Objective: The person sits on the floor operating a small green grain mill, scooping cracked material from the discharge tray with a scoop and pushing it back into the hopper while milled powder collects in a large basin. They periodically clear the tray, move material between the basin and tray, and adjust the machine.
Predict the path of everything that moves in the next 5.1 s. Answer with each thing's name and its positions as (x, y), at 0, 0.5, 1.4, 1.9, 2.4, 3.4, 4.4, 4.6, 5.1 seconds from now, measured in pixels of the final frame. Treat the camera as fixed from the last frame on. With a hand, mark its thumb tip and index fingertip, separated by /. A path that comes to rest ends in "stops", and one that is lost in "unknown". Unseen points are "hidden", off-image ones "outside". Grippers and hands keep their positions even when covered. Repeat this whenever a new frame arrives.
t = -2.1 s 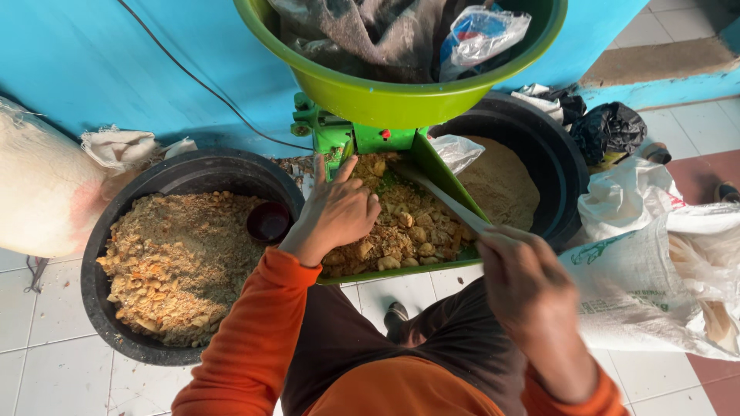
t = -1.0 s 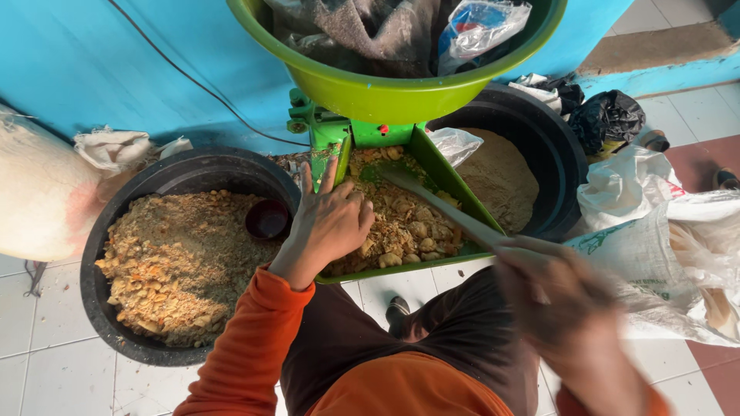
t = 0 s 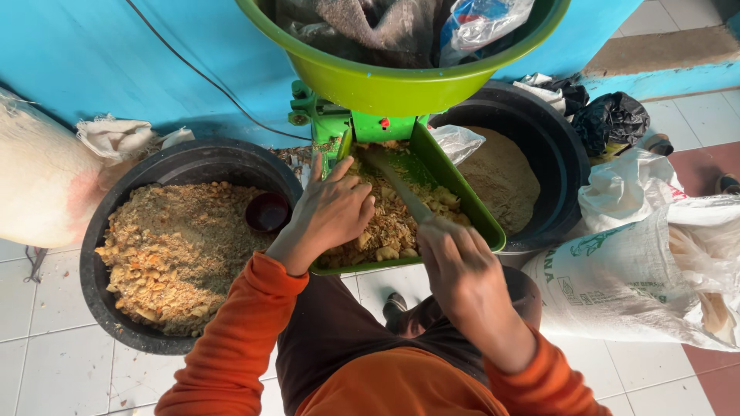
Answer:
long wooden spatula: (413, 202) (449, 196) (443, 188) (417, 196) (448, 203) (409, 206) (448, 218) (445, 200) (402, 199)
left hand: (369, 199)/(361, 196) (389, 194)/(386, 195) (383, 194)/(362, 200) (379, 216)/(368, 204) (387, 195)/(358, 203) (367, 217)/(368, 206) (369, 222)/(368, 218) (369, 222)/(372, 216) (373, 216)/(375, 210)
right hand: (428, 244)/(432, 233) (471, 235)/(473, 224) (459, 230)/(462, 217) (430, 235)/(434, 221) (471, 238)/(474, 227) (427, 250)/(427, 235) (496, 267)/(499, 251) (474, 251)/(475, 238) (415, 237)/(416, 222)

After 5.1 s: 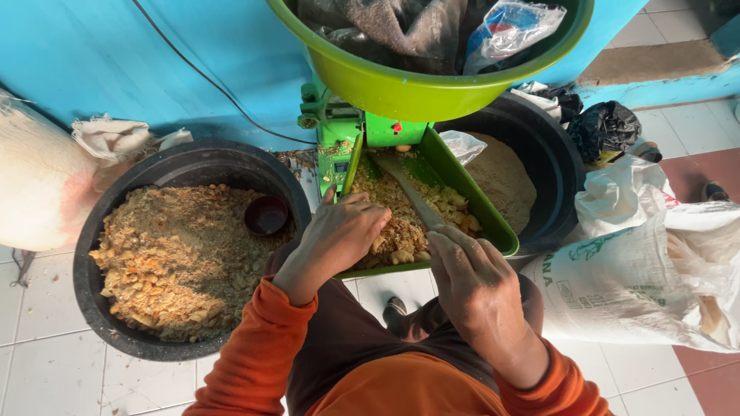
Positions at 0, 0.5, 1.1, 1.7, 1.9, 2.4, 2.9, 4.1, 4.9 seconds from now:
long wooden spatula: (420, 203) (453, 205) (456, 197) (431, 212) (422, 210) (460, 209) (488, 217) (450, 193) (465, 200)
left hand: (383, 220)/(384, 215) (382, 224)/(389, 217) (382, 175)/(382, 182) (339, 195)/(338, 203) (338, 203)/(334, 212) (352, 202)/(347, 208) (371, 152)/(372, 157) (371, 208)/(370, 213) (398, 218)/(387, 214)
right hand: (432, 242)/(434, 226) (474, 248)/(474, 235) (478, 237)/(479, 221) (447, 257)/(449, 241) (440, 253)/(442, 238) (481, 255)/(480, 241) (528, 274)/(531, 259) (470, 232)/(471, 218) (492, 239)/(497, 227)

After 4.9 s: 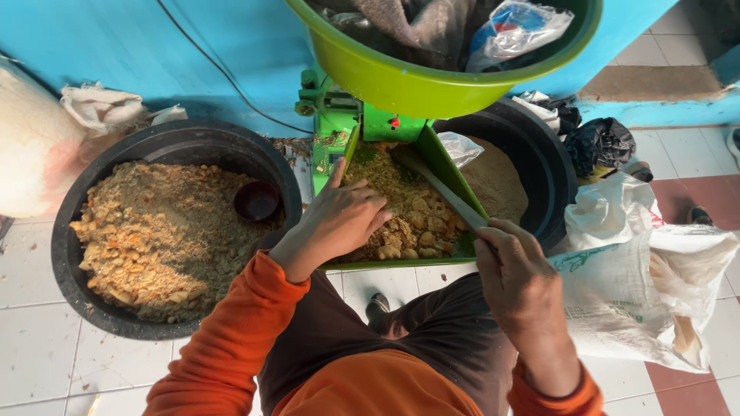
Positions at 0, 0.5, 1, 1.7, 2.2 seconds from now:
long wooden spatula: (456, 201) (446, 194) (461, 201) (576, 229) (503, 186)
left hand: (388, 215)/(378, 209) (378, 213)/(374, 196) (372, 201)/(375, 182) (477, 203)/(483, 188) (493, 234)/(470, 225)
right hand: (479, 242)/(485, 231) (460, 236)/(463, 220) (492, 246)/(500, 233) (644, 273)/(650, 279) (533, 179)/(528, 184)

